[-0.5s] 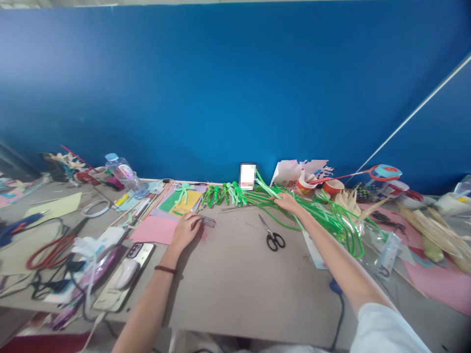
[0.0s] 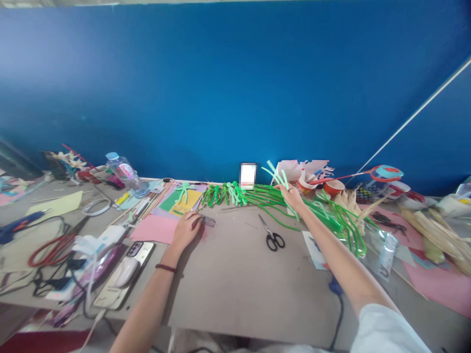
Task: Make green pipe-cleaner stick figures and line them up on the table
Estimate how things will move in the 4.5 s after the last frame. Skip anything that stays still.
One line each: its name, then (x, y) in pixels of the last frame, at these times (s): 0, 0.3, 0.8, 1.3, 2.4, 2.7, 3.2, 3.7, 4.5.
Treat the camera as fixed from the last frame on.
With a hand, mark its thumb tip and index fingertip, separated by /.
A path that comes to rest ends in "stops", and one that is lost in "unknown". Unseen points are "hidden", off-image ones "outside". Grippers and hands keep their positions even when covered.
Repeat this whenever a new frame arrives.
small bunch of mint-green pipe cleaners: (284, 185) (299, 170) (262, 205) (258, 252) (275, 234) (247, 252) (214, 262) stops
left hand: (201, 219)/(204, 218) (217, 220)/(220, 214) (267, 225)/(267, 210) (263, 224)/(263, 225) (258, 253)/(264, 232) (248, 259)/(254, 260) (216, 264)/(219, 260) stops
right hand: (281, 185)/(275, 188) (295, 172)/(288, 168) (264, 206)/(249, 197) (256, 258)/(255, 258) (261, 225)/(253, 245) (244, 237)/(242, 234) (331, 303)/(338, 282) (335, 290)/(339, 281) (266, 205)/(264, 198)

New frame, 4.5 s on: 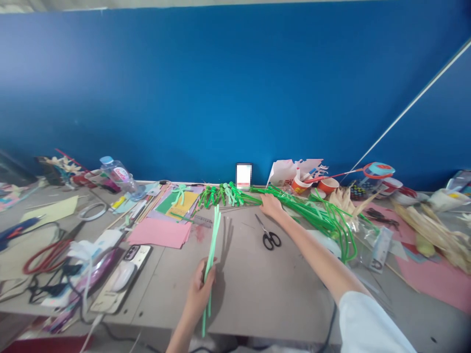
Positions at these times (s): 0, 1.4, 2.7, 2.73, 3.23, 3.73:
small bunch of bright green pipe cleaners: (276, 205) (278, 182) (243, 221) (242, 222) (232, 214) (229, 212)
clear plastic bag with cartoon sticker: (346, 227) (346, 227) (346, 227) (346, 227) (344, 218) (334, 202)
large bundle of mixed green pipe cleaners: (315, 213) (315, 213) (315, 213) (315, 213) (319, 207) (309, 186)
left hand: (216, 265)/(216, 260) (250, 220)/(255, 218) (251, 226)/(252, 234) (250, 226)/(251, 234) (244, 223)/(245, 232) (243, 222)/(242, 223)
right hand: (262, 205)/(260, 198) (275, 178)/(275, 176) (249, 208)/(246, 208) (254, 208)/(253, 203) (291, 200)/(289, 184) (303, 183)/(301, 167)

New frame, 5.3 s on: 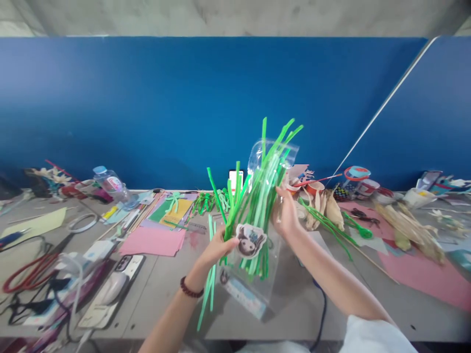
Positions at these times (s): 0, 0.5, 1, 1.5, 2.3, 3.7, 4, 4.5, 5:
small bunch of bright green pipe cleaners: (229, 218) (190, 243) (186, 248) (187, 250) (186, 249) (170, 257) (187, 267) (212, 258) (201, 255)
clear plastic bag with cartoon sticker: (259, 230) (214, 274) (207, 281) (206, 282) (206, 281) (197, 288) (209, 292) (213, 300) (205, 296)
large bundle of mixed green pipe cleaners: (262, 204) (231, 256) (219, 270) (218, 273) (218, 270) (217, 267) (226, 272) (227, 273) (222, 261)
left hand: (240, 238)/(242, 232) (204, 275)/(204, 267) (195, 284)/(196, 279) (194, 286)/(195, 282) (195, 285)/(195, 282) (182, 293)/(188, 287) (192, 301)/(206, 278) (206, 291)/(229, 269) (213, 283)/(223, 262)
right hand: (274, 187)/(270, 183) (290, 192)/(300, 180) (261, 220)/(257, 221) (263, 238)/(255, 234) (252, 240)/(250, 241) (266, 213)/(265, 214) (254, 216)/(254, 217) (238, 218)/(238, 220) (251, 204)/(251, 206)

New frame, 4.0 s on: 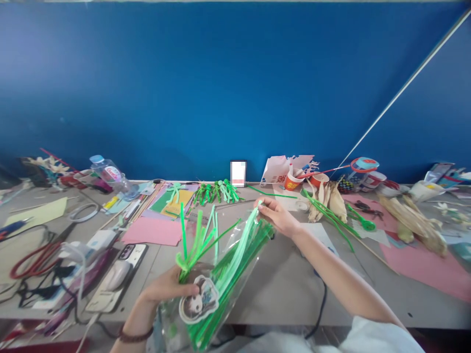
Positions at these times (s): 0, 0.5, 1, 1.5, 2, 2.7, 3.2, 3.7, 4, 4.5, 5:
small bunch of bright green pipe cleaners: (189, 257) (214, 249) (203, 246) (200, 250) (203, 249) (217, 254) (192, 259) (133, 234) (139, 232) (146, 232) (149, 233)
clear plastic bag with cartoon sticker: (212, 282) (216, 291) (209, 288) (207, 293) (208, 292) (215, 300) (199, 300) (148, 296) (158, 289) (166, 286) (170, 288)
large bundle of mixed green pipe cleaners: (230, 265) (231, 267) (227, 255) (232, 249) (233, 253) (240, 251) (311, 176) (250, 244) (226, 257) (210, 257) (209, 256)
left hand: (195, 290)/(208, 268) (208, 281)/(231, 260) (215, 274)/(225, 253) (215, 281)/(224, 262) (219, 274)/(226, 252) (230, 279)/(237, 264) (204, 279)/(218, 264) (148, 246)/(162, 239) (153, 241)/(169, 233) (161, 240)/(170, 238) (170, 241)/(174, 247)
right hand: (258, 207)/(258, 209) (241, 209)/(241, 212) (255, 196)/(255, 198) (260, 192)/(257, 188) (266, 231)/(253, 242) (244, 222)/(243, 222) (312, 156)/(314, 160) (243, 199)/(245, 201) (215, 217)/(218, 221) (196, 219)/(202, 214) (217, 212)/(214, 210)

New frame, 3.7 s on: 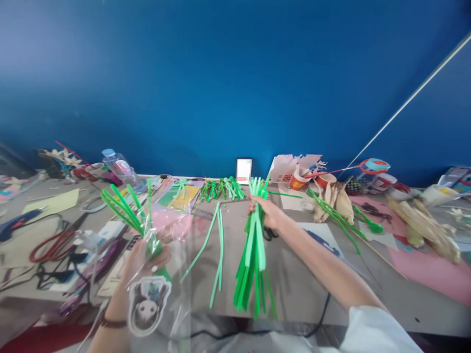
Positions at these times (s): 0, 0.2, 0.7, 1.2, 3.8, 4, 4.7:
small bunch of bright green pipe cleaners: (143, 226) (149, 224) (155, 224) (158, 225) hidden (159, 191) (176, 214)
clear plastic bag with cartoon sticker: (157, 284) (166, 279) (173, 277) (177, 279) hidden (164, 222) (166, 218)
large bundle of mixed green pipe cleaners: (255, 240) (230, 252) (215, 251) stops
left hand: (157, 237)/(170, 232) (161, 232)/(177, 226) (169, 232)/(178, 231) (177, 234)/(181, 240) unknown
right hand: (249, 196)/(251, 198) (221, 213)/(224, 217) (202, 214)/(207, 209) (222, 208)/(219, 207) (221, 236)/(224, 225) (223, 239)/(225, 225) (220, 241)/(224, 229)

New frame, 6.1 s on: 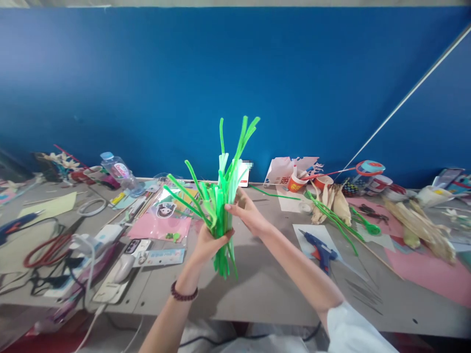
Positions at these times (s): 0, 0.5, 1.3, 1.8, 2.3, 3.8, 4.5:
small bunch of bright green pipe cleaners: (206, 214) (215, 217) (219, 225) (222, 230) (190, 222) (221, 242) (222, 247)
large bundle of mixed green pipe cleaners: (227, 211) (237, 201) (242, 204) (237, 240) (209, 241) (232, 263) (233, 267)
left hand: (232, 231)/(227, 227) (248, 227)/(242, 214) unknown
right hand: (225, 205)/(223, 185) (237, 214)/(244, 175) (246, 201)/(242, 184) (281, 161)/(273, 173) (340, 154)/(324, 168) (249, 193)/(246, 198) unknown

